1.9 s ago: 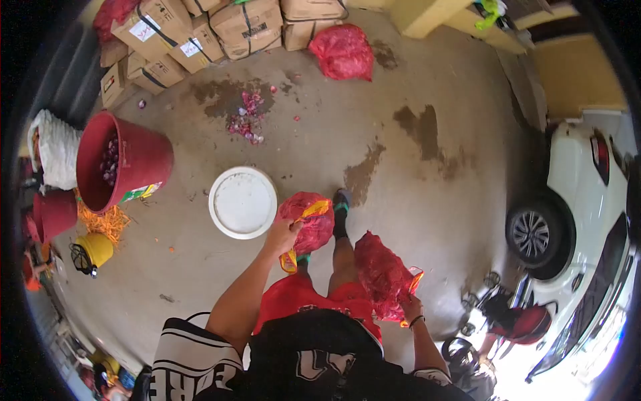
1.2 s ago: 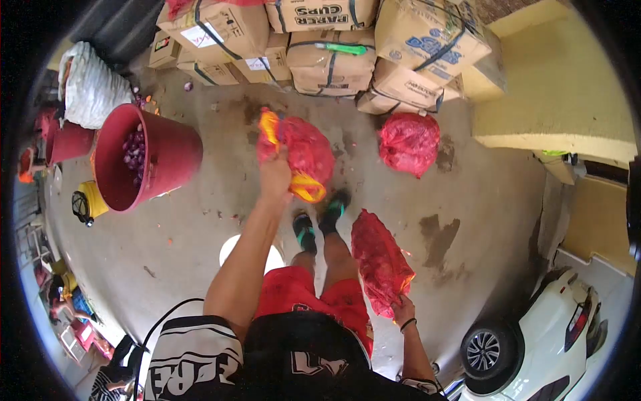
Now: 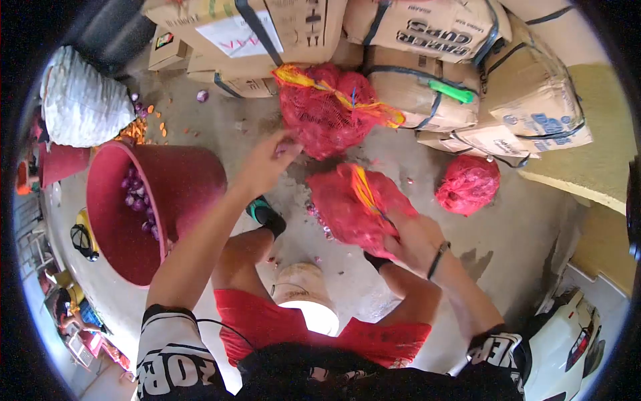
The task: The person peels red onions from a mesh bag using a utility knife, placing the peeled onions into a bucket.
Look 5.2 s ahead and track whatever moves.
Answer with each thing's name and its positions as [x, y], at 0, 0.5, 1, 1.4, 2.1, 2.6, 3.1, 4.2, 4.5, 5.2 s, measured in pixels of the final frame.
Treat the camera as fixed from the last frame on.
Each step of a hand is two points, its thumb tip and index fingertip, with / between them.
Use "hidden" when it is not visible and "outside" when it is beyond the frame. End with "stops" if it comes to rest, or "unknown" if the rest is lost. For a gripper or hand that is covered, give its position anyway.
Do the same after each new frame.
red mesh bag of onions: [359, 209] [354, 205] [357, 211] [355, 204] [347, 195] [347, 197] [341, 198] [341, 198] [339, 205] [346, 223]
left hand: [301, 152]/[294, 136] [345, 217]/[353, 190] [341, 223]/[344, 205] [350, 204]/[351, 195] [331, 186]/[333, 179] [325, 193]/[320, 181] [250, 198]/[238, 174] [287, 197]/[286, 181] [300, 192]/[292, 174] [246, 336]/[248, 333]
right hand: [388, 238]/[393, 223] [345, 238]/[352, 227] [365, 268]/[391, 259] [400, 236]/[397, 238] [406, 212]/[396, 214] [399, 249]/[408, 240] outside outside outside [348, 356]/[347, 349]

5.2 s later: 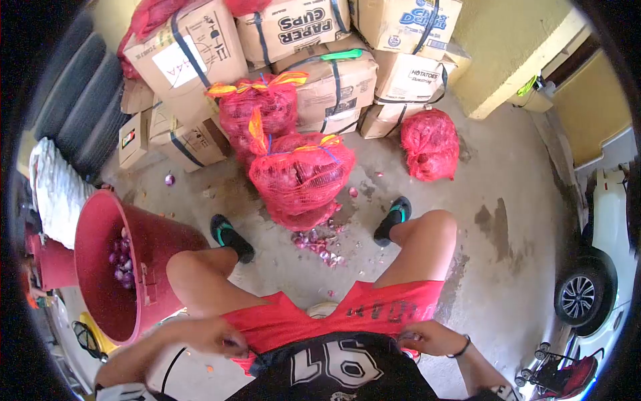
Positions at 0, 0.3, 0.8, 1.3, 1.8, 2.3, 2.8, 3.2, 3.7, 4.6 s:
red mesh bag of onions: [301, 178] [301, 178] [301, 178] [301, 178] [301, 178] [301, 178] [302, 172] [297, 179] [301, 173] [287, 163]
green utility knife: [342, 55] [342, 55] [342, 55] [342, 55] [342, 55] [351, 52] [380, 197] [336, 217] [301, 246] [323, 183]
left hand: [241, 358]/[245, 358] [257, 387]/[259, 382] [267, 384]/[270, 381] outside [297, 206]/[304, 195] [300, 153]/[305, 131] [336, 149]/[332, 137] [334, 144]/[332, 132] [324, 127]/[319, 117] [300, 94]/[300, 87]
right hand: [401, 345]/[395, 337] [407, 387]/[404, 384] [403, 390]/[399, 386] [410, 381]/[406, 376] [401, 201]/[395, 194] [332, 64]/[325, 55] [372, 165]/[374, 156] [327, 181]/[332, 186] [300, 214]/[305, 214] [318, 150]/[320, 155]

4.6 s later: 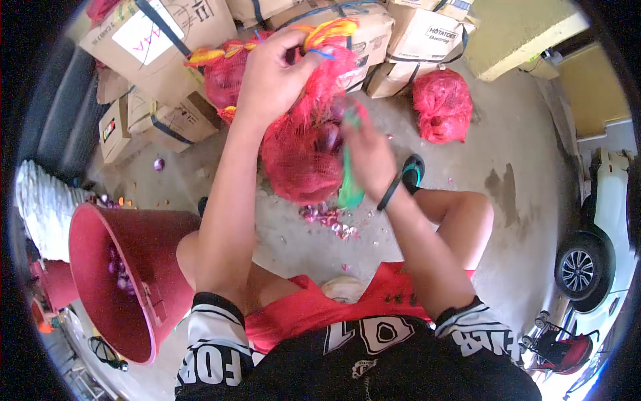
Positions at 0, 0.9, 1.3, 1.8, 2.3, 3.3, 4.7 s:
red mesh bag of onions: [303, 145] [299, 141] [279, 165] [255, 169] [252, 183] [309, 158] [309, 158]
green utility knife: [349, 165] [288, 227] [283, 157] [306, 157] [288, 145] [382, 238] [359, 245]
left hand: [319, 53]/[317, 44] [236, 30]/[238, 21] [186, 45]/[192, 38] [156, 67]/[162, 58] [150, 70]/[157, 59] [210, 157]/[196, 147] [320, 238]/[307, 205]
right hand: [342, 125]/[343, 130] [271, 187]/[281, 185] [255, 130]/[271, 124] [266, 131]/[273, 131] [260, 134]/[276, 139] [375, 221]/[372, 211] [355, 247]/[352, 212]

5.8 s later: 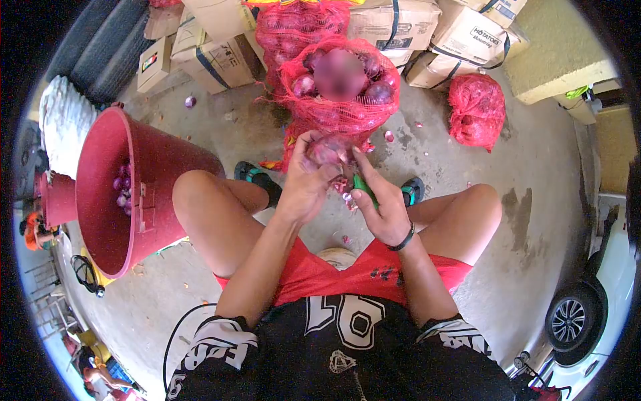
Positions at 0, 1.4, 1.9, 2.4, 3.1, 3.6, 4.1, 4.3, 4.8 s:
green utility knife: [361, 184] [399, 179] [375, 172] [358, 186] [379, 177] [362, 183] [366, 184] [367, 184] [374, 190]
red onion: [329, 152] [345, 158] [337, 153] [329, 159] [335, 158] [341, 161] [342, 170] [343, 173] [344, 168]
left hand: [339, 168]/[323, 134] [340, 170]/[334, 133] [331, 163]/[327, 127] [340, 177]/[317, 137] [334, 174]/[328, 134] [347, 184]/[333, 141] [334, 167]/[337, 154] [336, 171]/[339, 161] [341, 174]/[339, 146]
right hand: [357, 188]/[356, 154] [403, 160]/[403, 135] [373, 181]/[372, 162] [357, 197]/[357, 161] [378, 181]/[380, 150] [358, 193]/[365, 156] [362, 191]/[363, 163] [364, 191]/[362, 165] [374, 185]/[364, 166]

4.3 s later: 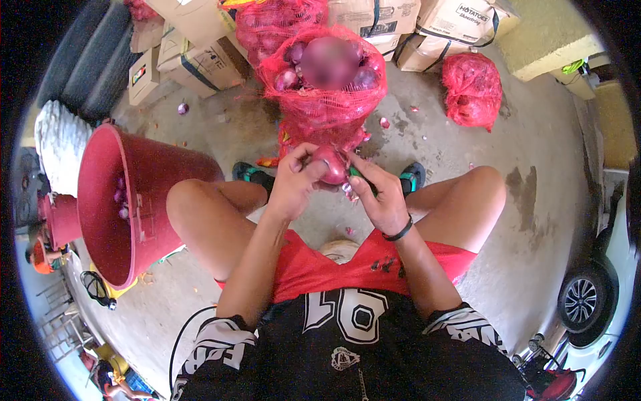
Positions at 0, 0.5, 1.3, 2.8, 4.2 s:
green utility knife: [356, 173] [364, 179] [379, 180] [379, 181] [351, 173]
left hand: [322, 163]/[326, 152] [326, 165]/[324, 137] [331, 193]/[335, 150] [325, 179]/[318, 137] [330, 166]/[324, 147]
right hand: [352, 180]/[349, 154] [363, 173]/[352, 155] [384, 153]/[370, 137] [382, 159]/[372, 138] [350, 182]/[362, 142]

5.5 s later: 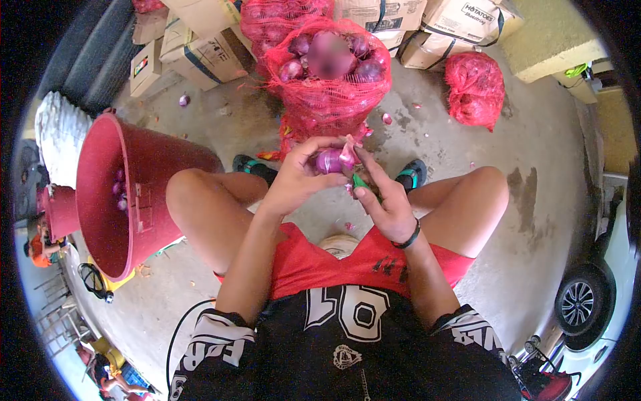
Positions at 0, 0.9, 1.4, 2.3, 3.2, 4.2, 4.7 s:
green utility knife: [359, 182] [377, 162] [357, 174] [368, 167] [407, 173] [400, 172] [376, 162]
red onion: [334, 162] [329, 140] [329, 142] [339, 153] [332, 147] [336, 152] [332, 145]
left hand: [343, 182]/[342, 141] [314, 143]/[317, 127] [324, 151]/[320, 129] [343, 170]/[334, 142] [326, 151]/[324, 130] [327, 160]/[329, 134] [336, 165]/[321, 131]
right hand: [358, 191]/[361, 152] [379, 167]/[382, 143] [356, 180]/[361, 144] [367, 173]/[363, 149] [413, 152]/[410, 127] [402, 155]/[401, 130] [373, 172]/[375, 146]

